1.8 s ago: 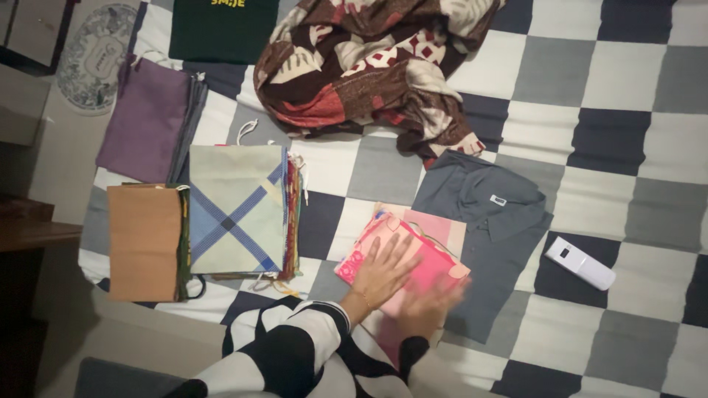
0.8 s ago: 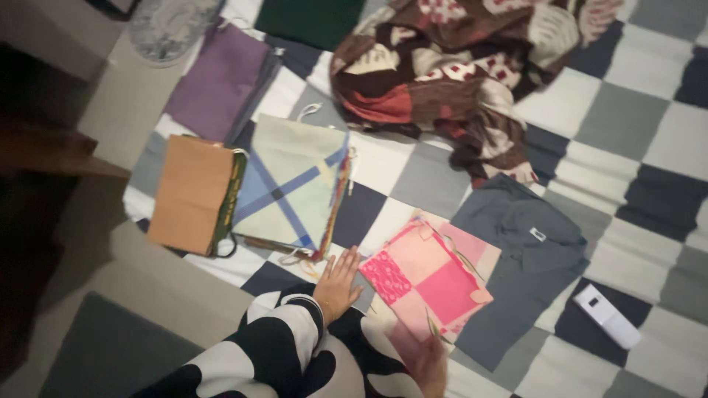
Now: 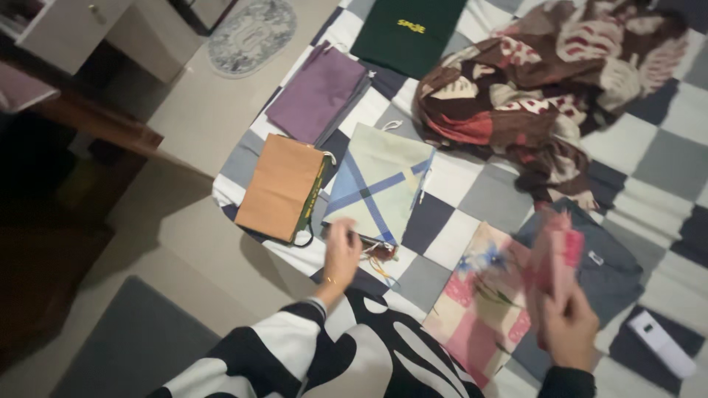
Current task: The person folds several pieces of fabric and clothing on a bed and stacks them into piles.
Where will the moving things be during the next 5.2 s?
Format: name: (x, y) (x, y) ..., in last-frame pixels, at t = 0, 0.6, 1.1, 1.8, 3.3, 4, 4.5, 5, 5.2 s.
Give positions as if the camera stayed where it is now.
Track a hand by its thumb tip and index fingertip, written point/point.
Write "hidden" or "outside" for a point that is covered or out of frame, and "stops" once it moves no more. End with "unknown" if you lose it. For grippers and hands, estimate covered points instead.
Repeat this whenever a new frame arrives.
small pink checked floral pouch: (553, 265) (454, 305) (488, 311) hidden hidden hidden hidden hidden hidden
pale green pouch with blue cross stripes: (379, 185) (358, 199) (444, 234) (484, 307) (483, 293) (447, 318) (469, 264) (474, 255) (472, 256)
green pouch with yellow spiral: hidden hidden (371, 207) (371, 207) (382, 207) (519, 286) (485, 309) (487, 297) (485, 295)
left hand: (356, 237)/(352, 226) (323, 216)/(320, 211) (422, 261)/(434, 210) (432, 298)/(424, 291) (364, 224)/(366, 211) (472, 288)/(478, 267) (431, 277)/(432, 255) (355, 234)/(344, 223) (361, 231)/(353, 229)
right hand: (542, 295)/(550, 284) (388, 310)/(404, 295) (486, 286)/(461, 277) (478, 347)/(502, 350) (467, 332)/(504, 339) (527, 328)/(531, 320) (483, 345)/(496, 352) (486, 335)/(480, 331) (485, 331)/(485, 322)

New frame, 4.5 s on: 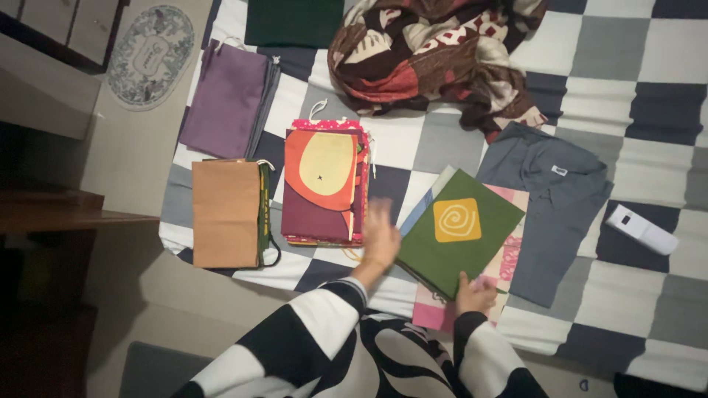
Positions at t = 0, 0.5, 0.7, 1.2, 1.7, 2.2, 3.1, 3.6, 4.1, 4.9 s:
large pink checked floral drawstring bag: (498, 265) (498, 265) (498, 265) (498, 265) (498, 265) (498, 265) (498, 265) (498, 265) (483, 277) (553, 294)
pale green pouch with blue cross stripes: (427, 199) (426, 188) (423, 191) (351, 190) (277, 188) (273, 169) (352, 165) (354, 178) hidden hidden
green pouch with yellow spiral: (459, 233) (456, 222) (453, 221) (440, 168) (337, 179) (331, 174) (316, 177) (329, 186) stops
maroon and orange cartoon pouch: (321, 186) (322, 182) (327, 184) (226, 176) (224, 215) stops
left hand: (390, 228)/(383, 207) (303, 216)/(287, 210) (307, 210)/(298, 212) (192, 221)/(185, 203) (219, 233)/(211, 224) (283, 208)/(275, 205) (284, 163)/(280, 163) (342, 214)/(332, 178) (386, 266)/(384, 238) (507, 260)/(475, 227)
right hand: (465, 270)/(479, 272) (464, 261)/(457, 258) (461, 258)/(459, 249) (448, 210)/(456, 178) (361, 212)/(361, 205) (359, 204)/(364, 197) (350, 215)/(372, 194) (444, 313)/(470, 305) (488, 328)/(515, 326) (521, 303)/(517, 271)

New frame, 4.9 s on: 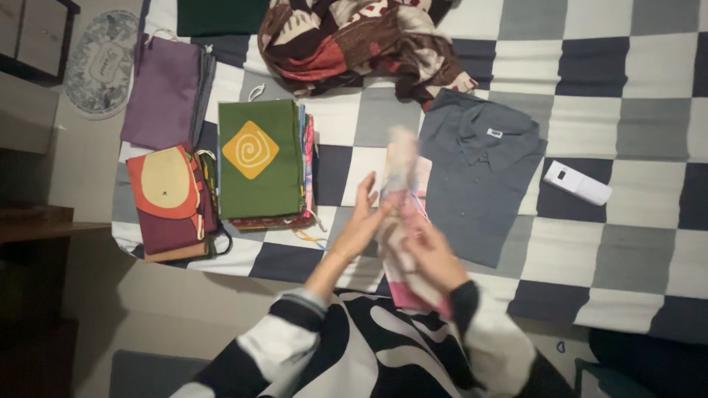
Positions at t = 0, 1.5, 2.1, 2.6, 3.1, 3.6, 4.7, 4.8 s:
large pink checked floral drawstring bag: (407, 221) (406, 216) (426, 209) (442, 206) (434, 212) (434, 222) (440, 204) (429, 238)
left hand: (388, 204)/(367, 181) (332, 220)/(324, 203) (372, 226)/(364, 215) (384, 224)/(371, 211) (395, 231)/(386, 230) (401, 223)/(396, 222) (378, 250)/(395, 228) (368, 272)/(387, 257)
right hand: (405, 242)/(403, 214) (472, 232)/(497, 218) (388, 242)/(396, 221) (463, 237)/(473, 210) (476, 230)/(484, 231) (457, 228)/(479, 228) (473, 263)/(467, 247) (453, 291)/(447, 281)

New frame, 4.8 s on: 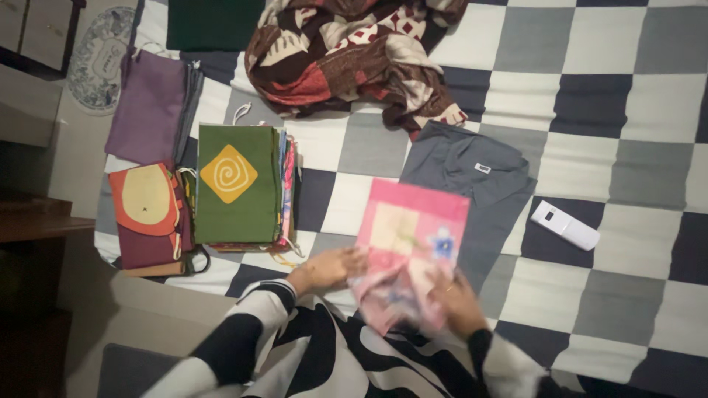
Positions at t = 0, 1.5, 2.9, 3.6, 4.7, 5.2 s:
large pink checked floral drawstring bag: (409, 252) (413, 234) (339, 228) (250, 180) hidden hidden
green pouch with yellow spiral: (237, 184) (237, 184) (190, 180) outside (182, 155) (239, 185)
left hand: (354, 278)/(374, 264) (395, 234)/(399, 208) (214, 202)/(193, 194) (38, 234)/(43, 206) (169, 190)/(174, 169) (202, 216)/(201, 215)
right hand: (439, 300)/(434, 290) (451, 243)/(454, 249) (341, 243)/(339, 233) (251, 188)/(252, 175) (241, 167)/(235, 167) (269, 220)/(276, 217)

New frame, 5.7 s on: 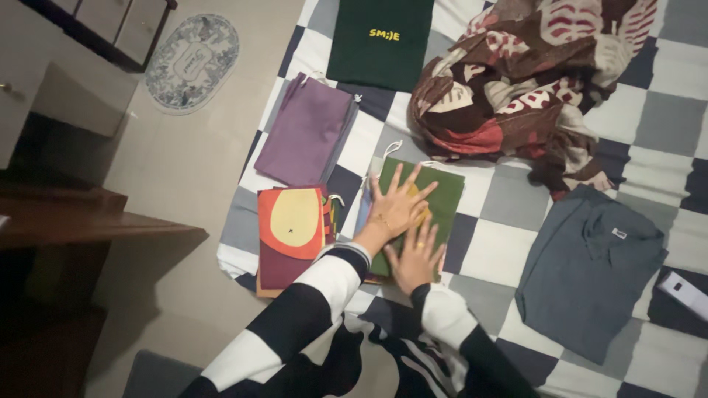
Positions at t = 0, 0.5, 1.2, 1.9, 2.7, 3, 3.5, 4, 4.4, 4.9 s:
green pouch with yellow spiral: (416, 218) (416, 218) (411, 217) (395, 211) stops
maroon and orange cartoon pouch: (292, 235) (292, 235) (292, 235) (292, 235) (287, 227) (291, 220) (296, 218) (298, 218) (298, 231) (289, 233)
tan-topped stack of pouches: (271, 293) (271, 293) (271, 293) (271, 293) (271, 293) (271, 293) (271, 293) (271, 293) (271, 293) (283, 239)
left hand: (424, 207)/(435, 181) (417, 211)/(412, 171) (394, 181)/(381, 171) (301, 227)/(268, 227) (270, 252)/(263, 254) (259, 246)/(266, 245) (269, 250)/(278, 246) (287, 245)/(286, 247) (283, 252)/(269, 248) (275, 261)/(277, 254)
right hand: (386, 247)/(415, 218) (389, 254)/(400, 228) (450, 187)/(458, 183) (451, 242)/(468, 232) (425, 283)/(436, 280) (345, 272)/(346, 266) (320, 250)/(339, 240) (327, 248)/(335, 241) (320, 268)/(340, 249) (320, 260)/(318, 261)

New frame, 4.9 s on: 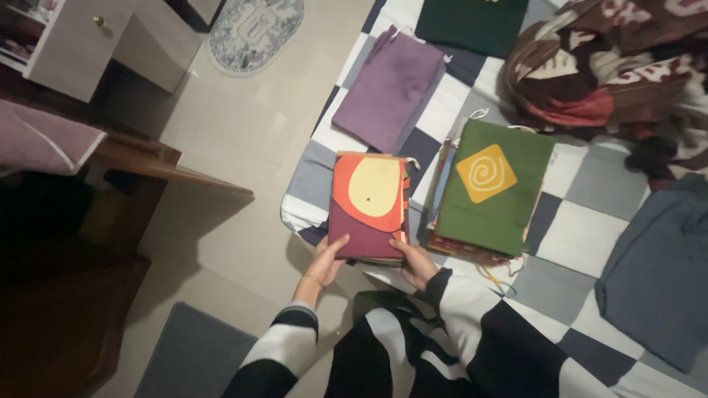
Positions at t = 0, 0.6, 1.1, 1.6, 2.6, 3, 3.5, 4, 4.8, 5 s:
maroon and orange cartoon pouch: (368, 207) (507, 96) (523, 186) (523, 192) (544, 178) (547, 182) (540, 198) (541, 182) stops
tan-topped stack of pouches: (368, 212) (449, 206) (537, 199) (540, 196) (556, 179) (560, 181) (550, 193) (567, 108) stops
stack of purple and gray pouches: (389, 90) (389, 90) (389, 90) (389, 90) (389, 90) (389, 90) (389, 90) (389, 90) (404, 70) (403, 88)
left hand: (346, 236)/(344, 229) (453, 153)/(449, 112) (475, 221)/(467, 200) (468, 212)/(455, 197) (506, 198)/(468, 177) (503, 203)/(490, 206) (500, 218)/(469, 202) (462, 179)/(446, 171) (394, 100)/(384, 93) (399, 111)/(378, 92)
right hand: (395, 239)/(389, 240) (549, 157)/(545, 121) (546, 233)/(546, 218) (537, 242)/(540, 230) (546, 217)/(553, 224) (545, 222)/(543, 228) (534, 240)/(542, 238) (556, 247)/(568, 237) (541, 270)/(576, 247) (550, 256)/(588, 234)

